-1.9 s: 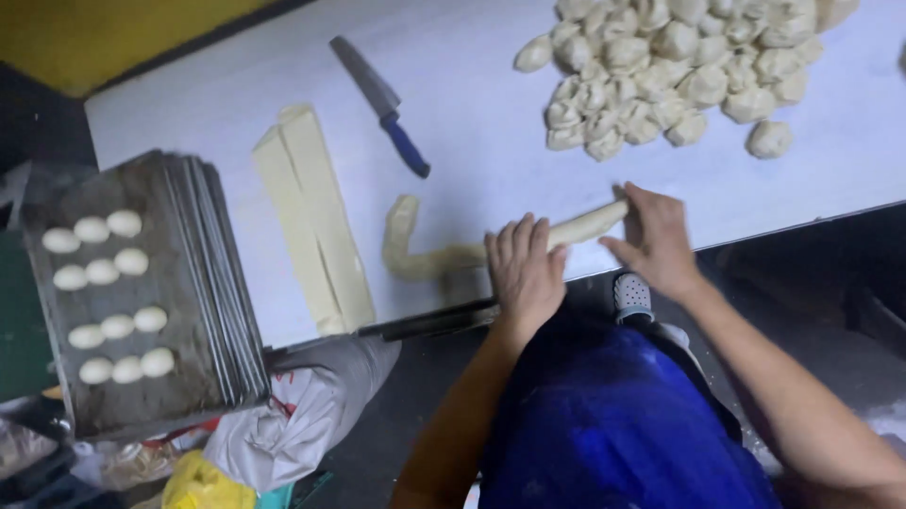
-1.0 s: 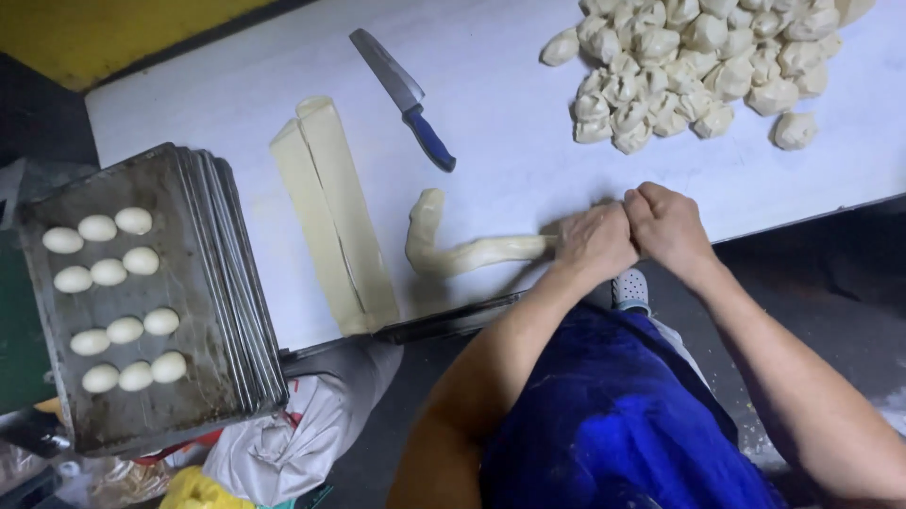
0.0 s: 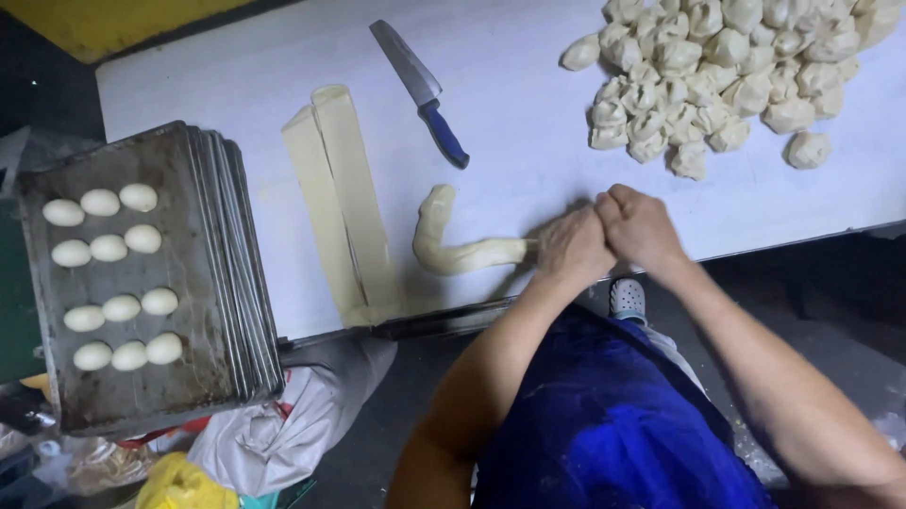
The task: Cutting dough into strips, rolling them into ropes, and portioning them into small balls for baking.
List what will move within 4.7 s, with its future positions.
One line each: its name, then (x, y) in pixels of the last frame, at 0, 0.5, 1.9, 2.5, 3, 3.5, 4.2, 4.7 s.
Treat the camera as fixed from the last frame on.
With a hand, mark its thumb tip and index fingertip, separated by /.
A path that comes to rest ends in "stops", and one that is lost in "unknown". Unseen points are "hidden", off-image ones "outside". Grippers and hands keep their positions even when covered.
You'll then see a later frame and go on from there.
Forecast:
long dough rope: (488, 253) (475, 245) (470, 249) (434, 252) (484, 236) (466, 239) (485, 235) (528, 228)
left hand: (613, 233)/(600, 214) (560, 241)/(545, 216) (555, 219)/(549, 221) (504, 259)/(491, 238) (587, 196)/(576, 201) (535, 243)/(532, 213) (589, 232)/(570, 179) (543, 245)/(513, 221)
right hand: (601, 195)/(600, 207) (628, 179)/(625, 177) (571, 237)/(563, 250) (493, 226)/(494, 237) (594, 303)/(582, 318) (539, 202)/(541, 212) (569, 249)/(578, 232) (576, 241)/(576, 204)

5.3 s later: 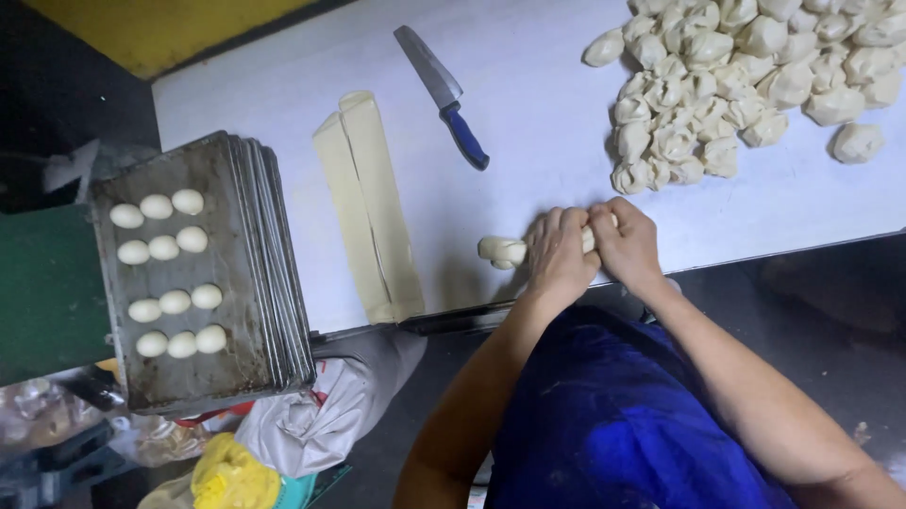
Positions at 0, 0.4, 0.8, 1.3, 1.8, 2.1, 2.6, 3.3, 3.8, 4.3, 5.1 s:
long dough rope: (538, 247) (529, 246) (539, 232) (517, 253) (531, 232) (517, 246) (508, 244) (529, 238) (529, 246) (551, 250) (548, 246)
left hand: (593, 252)/(586, 217) (608, 208)/(603, 211) (579, 235)/(574, 213) (595, 234)/(582, 223) (550, 237)/(542, 221) (542, 259)/(526, 215) (572, 228)/(547, 195) (545, 232)/(538, 226) (537, 282)/(519, 230) (555, 274)/(545, 227) (552, 263)/(541, 227)
right hand: (595, 208)/(594, 215) (625, 230)/(614, 237) (616, 173)/(624, 159) (587, 201)/(586, 208) (620, 162)/(628, 152) (544, 216)/(546, 225) (547, 325)/(557, 316) (539, 214)/(541, 221) (554, 252)/(557, 223) (555, 221)/(559, 231) (562, 227)/(556, 222)

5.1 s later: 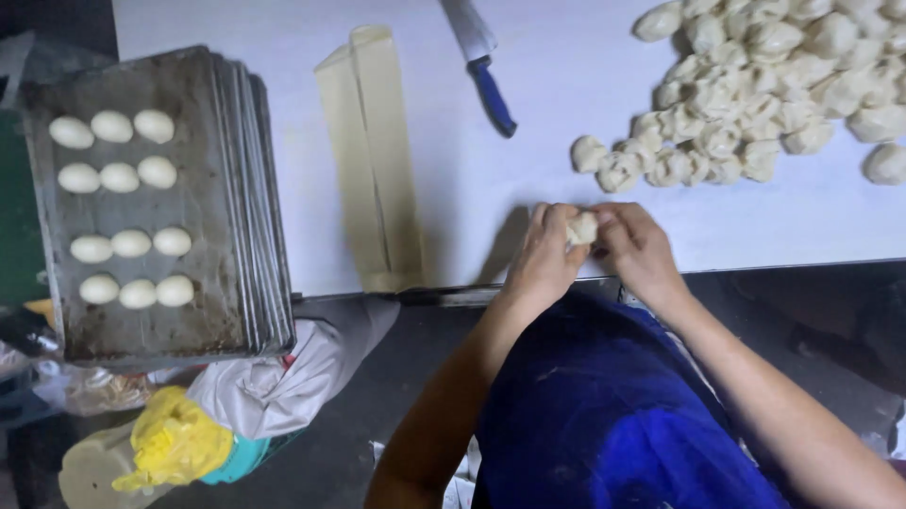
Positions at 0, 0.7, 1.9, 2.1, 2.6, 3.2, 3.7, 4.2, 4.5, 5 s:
long dough strip: (351, 173) (351, 173) (351, 173) (351, 173) (351, 173) (351, 173) (349, 160) (253, 330) (312, 351) (657, 232)
small dough piece: (587, 154) (587, 154) (610, 144) (661, 158) hidden hidden hidden hidden hidden hidden
left hand: (582, 248)/(577, 206) (583, 211)/(571, 195) (602, 183)/(606, 119) (685, 176)/(685, 114) (578, 182)/(570, 168) (327, 92)/(311, 64) (365, 66)/(339, 47) outside/(2, 310) (63, 350)/(125, 319) (551, 277)/(514, 232)
right hand: (603, 210)/(591, 203) (575, 166)/(580, 177) (635, 197)/(662, 143) (692, 171)/(711, 132) (672, 239)/(665, 241) (433, 243)/(426, 231) (453, 238)/(451, 228) (334, 314)/(313, 302) (401, 373)/(388, 351) (638, 267)/(641, 223)

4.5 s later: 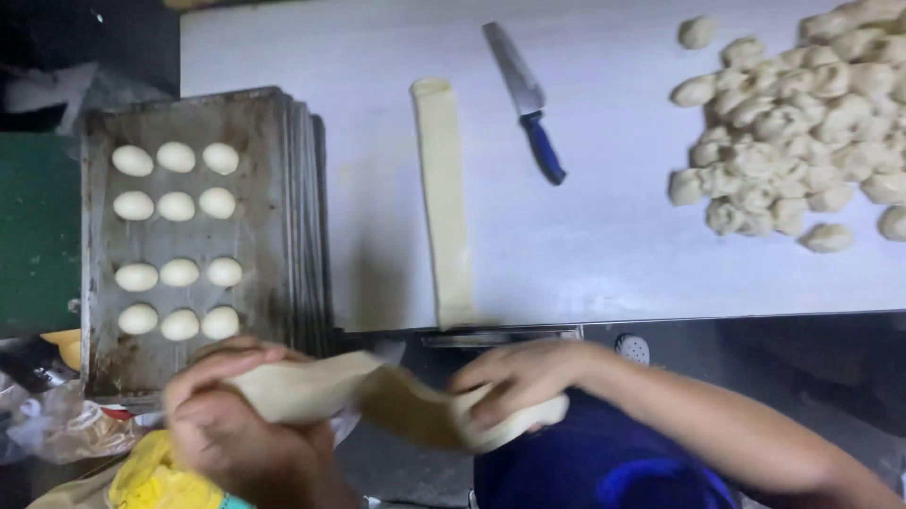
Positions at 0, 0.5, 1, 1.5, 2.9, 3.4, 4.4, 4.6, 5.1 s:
long dough strip: (389, 396) (714, 282) (679, 278) (661, 267) (680, 269) (579, 306) (564, 267) (579, 287) (581, 290)
left hand: (219, 392)/(254, 360) (633, 324)/(590, 279) (610, 229)/(579, 241) (578, 258)/(564, 225) (686, 278)/(662, 259) (600, 308)/(584, 277) (655, 235)/(654, 197) (670, 289)/(672, 255) (681, 302)/(669, 265)
right hand: (485, 420)/(458, 397) (701, 316)/(702, 273) (605, 262)/(610, 246) (581, 258)/(574, 233) (725, 302)/(739, 250) (640, 342)/(637, 281) (661, 235)/(661, 211) (670, 302)/(664, 275) (728, 313)/(746, 276)

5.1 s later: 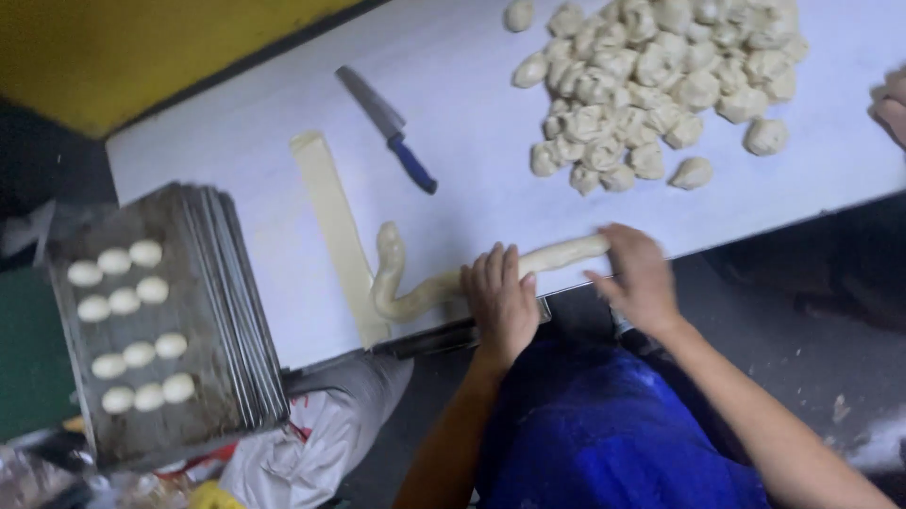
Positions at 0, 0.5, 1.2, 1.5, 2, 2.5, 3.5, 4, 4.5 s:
long dough strip: (460, 283) (438, 289) (429, 291) (434, 286) (426, 295) (430, 285) (401, 313) (404, 300) (386, 305)
small dough piece: hidden hidden hidden hidden hidden hidden hidden (516, 351) (493, 162)
small dough piece: hidden hidden (554, 374) (618, 111) hidden hidden hidden hidden hidden
left hand: (537, 274)/(516, 243) (558, 273)/(551, 247) (546, 209)/(541, 217) (543, 265)/(525, 232) (543, 265)/(535, 242) (518, 275)/(508, 234) (479, 276)/(468, 261) (483, 233)/(485, 238) (452, 295)/(441, 266)
right hand: (580, 273)/(589, 235) (568, 237)/(568, 233) (551, 361)/(535, 350) (616, 165)/(631, 161) (533, 226)/(538, 237) (543, 217)/(557, 196) (493, 231)/(503, 232) (486, 300)/(485, 310) (446, 255)/(457, 269)

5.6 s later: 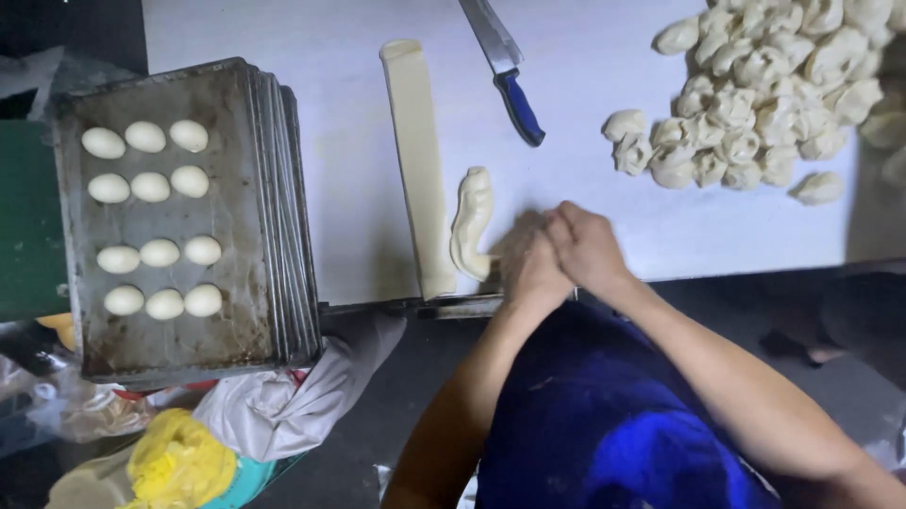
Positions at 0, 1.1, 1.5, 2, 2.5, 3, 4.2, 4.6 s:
long dough strip: (471, 254) (494, 243) (492, 218) (491, 219) (502, 210) (552, 202) (558, 227) (564, 220)
small dough piece: hidden hidden hidden hidden (623, 320) (676, 54) stops
left hand: (591, 253)/(559, 232) (593, 240)/(582, 209) (612, 172)/(588, 175) (567, 242)/(552, 209) (622, 177)/(601, 182) (581, 223)/(543, 203) (639, 205)/(633, 205) (600, 239)/(599, 205)
right hand: (552, 218)/(554, 229) (578, 199)/(578, 218) (585, 374)/(577, 374) (556, 200)/(555, 214) (606, 318)/(592, 311) (586, 235)/(586, 201) (655, 223)/(648, 229) (699, 143)/(711, 127)

